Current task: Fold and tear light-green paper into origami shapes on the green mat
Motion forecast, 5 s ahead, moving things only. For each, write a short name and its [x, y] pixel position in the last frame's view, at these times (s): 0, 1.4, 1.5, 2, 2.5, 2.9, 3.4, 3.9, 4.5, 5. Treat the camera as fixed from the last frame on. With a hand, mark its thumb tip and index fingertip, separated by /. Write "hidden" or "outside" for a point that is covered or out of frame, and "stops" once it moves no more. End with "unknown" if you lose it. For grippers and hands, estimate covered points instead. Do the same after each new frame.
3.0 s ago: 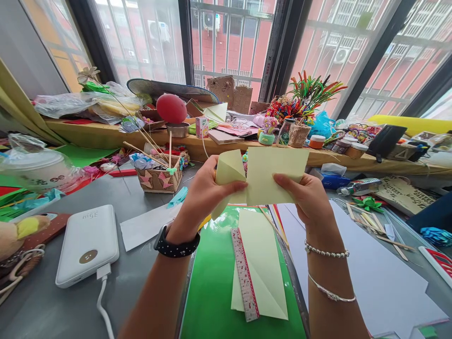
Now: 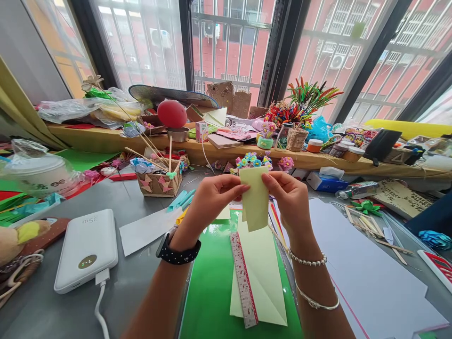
light-green paper square, folded in half: [255, 197] [257, 211] [255, 215] [242, 195] [252, 203] [251, 201] [246, 204] [241, 199] stops
left hand: [251, 190]/[252, 191] [243, 191]/[244, 191] [246, 192]/[248, 193] [232, 179]/[232, 180] [246, 192]/[248, 188] [227, 182]/[229, 184] [239, 194]/[240, 197] [233, 192]/[235, 195] [224, 187]/[224, 189] [233, 193]/[233, 195]
right hand: [266, 177]/[261, 179] [252, 192]/[252, 197] [250, 194]/[250, 199] [263, 192]/[261, 194] [253, 194]/[249, 194] [257, 194]/[252, 196] [253, 195]/[248, 197] [254, 193]/[253, 186] [259, 194]/[254, 195] [259, 191]/[255, 192]

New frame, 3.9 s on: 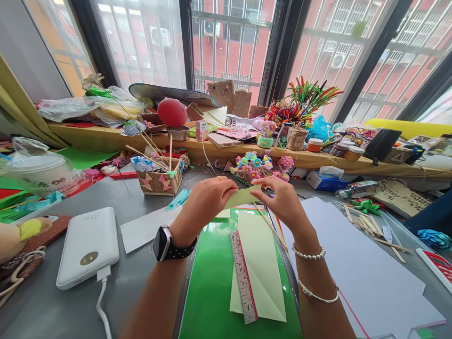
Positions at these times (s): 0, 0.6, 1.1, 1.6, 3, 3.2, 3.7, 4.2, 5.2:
left hand: [234, 190]/[235, 193] [224, 185]/[224, 187] [234, 191]/[233, 193] [232, 190]/[232, 192] [236, 188]/[236, 189] [228, 187]/[229, 189] [227, 187]/[229, 188] [234, 190]/[234, 192] [234, 191]/[234, 193]
right hand: [254, 191]/[253, 185] [259, 192]/[254, 193] [259, 189]/[255, 190] [250, 193]/[246, 195] [250, 192]/[244, 193] [265, 184]/[259, 185] [254, 190]/[250, 192] [262, 188]/[257, 189] [257, 193]/[251, 193]

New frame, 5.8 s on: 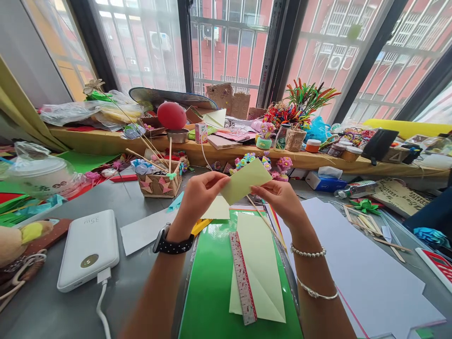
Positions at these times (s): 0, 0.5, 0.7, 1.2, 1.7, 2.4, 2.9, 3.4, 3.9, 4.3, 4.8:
light-green paper square, folded in half: [245, 182] [249, 182] [248, 181] [248, 183] [246, 194] [247, 203] [225, 182] [193, 182] [208, 190] [209, 186] [235, 203]
stack of white and colored paper: [362, 267] [362, 267] [362, 267] [362, 267] [362, 267] [362, 267] [362, 267] [362, 267] [362, 267] [352, 266] [353, 265]
left hand: [229, 179]/[230, 182] [249, 196]/[244, 168] [253, 195]/[243, 171] [257, 196]/[246, 172] [247, 185]/[247, 185] [252, 190]/[254, 189] [239, 184]/[239, 187] [198, 184]/[196, 191] [209, 195]/[207, 200] [214, 190]/[212, 197] [246, 206]/[241, 214]
right hand: [252, 189]/[248, 187] [250, 188]/[248, 190] [250, 190]/[251, 196] [253, 188]/[255, 194] [258, 183]/[255, 187] [260, 180]/[254, 186] [298, 166]/[286, 168] [325, 176]/[318, 181] [303, 187]/[300, 195] [275, 220]/[285, 215] [279, 217]/[279, 207]

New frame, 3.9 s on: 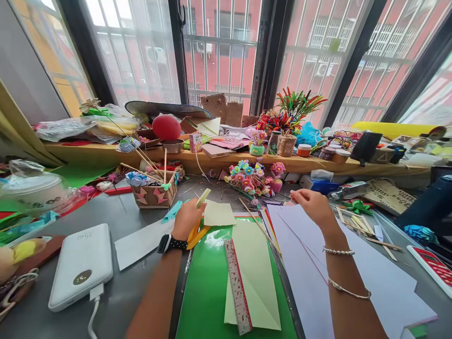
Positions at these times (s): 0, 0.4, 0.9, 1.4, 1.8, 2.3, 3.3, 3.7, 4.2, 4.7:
light-green paper square, folded in half: [202, 199] [203, 195] [229, 211] [227, 212] [226, 211] [227, 212] [182, 207] [194, 223] [182, 215] [135, 216]
small light-green paper square: [219, 214] [219, 214] [219, 214] [219, 214] [219, 214] [219, 214] [219, 214] [226, 193] [221, 205] [221, 205]
stack of white and colored paper: [339, 266] [340, 267] [341, 266] [340, 265] [341, 266] [350, 267] [339, 267] stops
white paper strip: [140, 243] [140, 243] [140, 243] [140, 243] [140, 243] [140, 243] [140, 243] [140, 243] [140, 243] [63, 257]
bunch of yellow folded paper strips: [196, 234] [196, 234] [196, 234] [196, 234] [196, 234] [196, 234] [196, 234] [196, 234] [185, 228] [181, 228]
left hand: [203, 204]/[201, 209] [208, 199]/[206, 206] [239, 214]/[235, 222] [238, 215]/[234, 220] [238, 215]/[235, 221] [237, 217]/[235, 222] [189, 216]/[183, 221] [192, 232]/[189, 225] [179, 223]/[175, 220] [126, 225]/[124, 231]
right hand: [292, 192]/[291, 200] [270, 226]/[279, 220] [273, 222]/[273, 212] [276, 218]/[274, 215] [273, 221]/[272, 211] [302, 210]/[294, 206] [241, 241]/[235, 228] [248, 220]/[240, 202] [240, 243]/[234, 230] [243, 253]/[239, 240]

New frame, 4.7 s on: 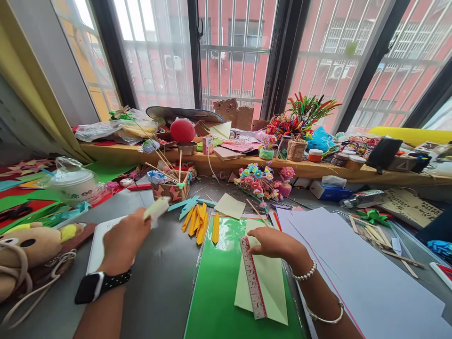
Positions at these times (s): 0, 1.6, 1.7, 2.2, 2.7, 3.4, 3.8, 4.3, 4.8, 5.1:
light-green paper square, folded in half: [155, 209] [218, 247] [219, 246] [227, 241] stops
small metal scissors: hidden hidden hidden hidden hidden hidden hidden hidden [373, 270] [362, 285]
stack of white and colored paper: [347, 274] [347, 274] [347, 274] [349, 276] [344, 278] [343, 282] [343, 275] [343, 263] [335, 232] [329, 249]
glossy green mat: [231, 282] hidden [225, 294] [232, 293] stops
long light-green paper sheet: [263, 273] hidden [246, 254] [253, 258] stops
pink patterned ruler: [253, 278] hidden [223, 272] [227, 266] stops
white paper strip: [106, 236] [161, 240] stops
left hand: [149, 216]/[147, 222] [208, 253]/[213, 236] [208, 253]/[213, 235] [218, 247]/[223, 231] [219, 246]/[224, 232] stops

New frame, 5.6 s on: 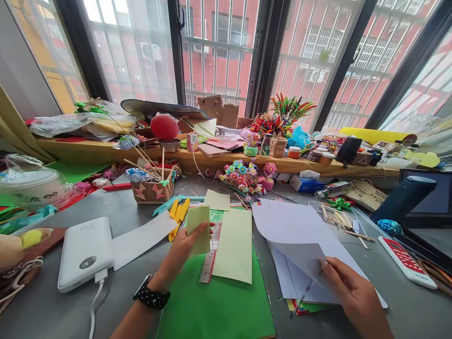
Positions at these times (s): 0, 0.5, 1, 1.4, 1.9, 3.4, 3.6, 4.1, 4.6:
light-green paper square, folded in half: [198, 230] [198, 234] [197, 233] [221, 220] [223, 231] [231, 246] [229, 248] [220, 240] [221, 242]
small metal scissors: [308, 288] [343, 268] [335, 247] [246, 208] [245, 211] [249, 214] [245, 216] [236, 232] [232, 240]
left hand: [208, 223]/[212, 226] [209, 224]/[212, 228] [209, 223]/[210, 225] [230, 214]/[234, 212] [233, 223]/[237, 223] [241, 234]/[242, 237] [240, 232]/[241, 236] [226, 220]/[225, 228] [227, 222]/[225, 230]
right hand: [326, 268]/[319, 265] [356, 253]/[351, 245] [353, 229]/[342, 226] [265, 204]/[264, 203] [254, 215]/[255, 214] [243, 224]/[240, 227] [241, 226]/[239, 231] [234, 239]/[233, 261] [228, 250]/[236, 265]

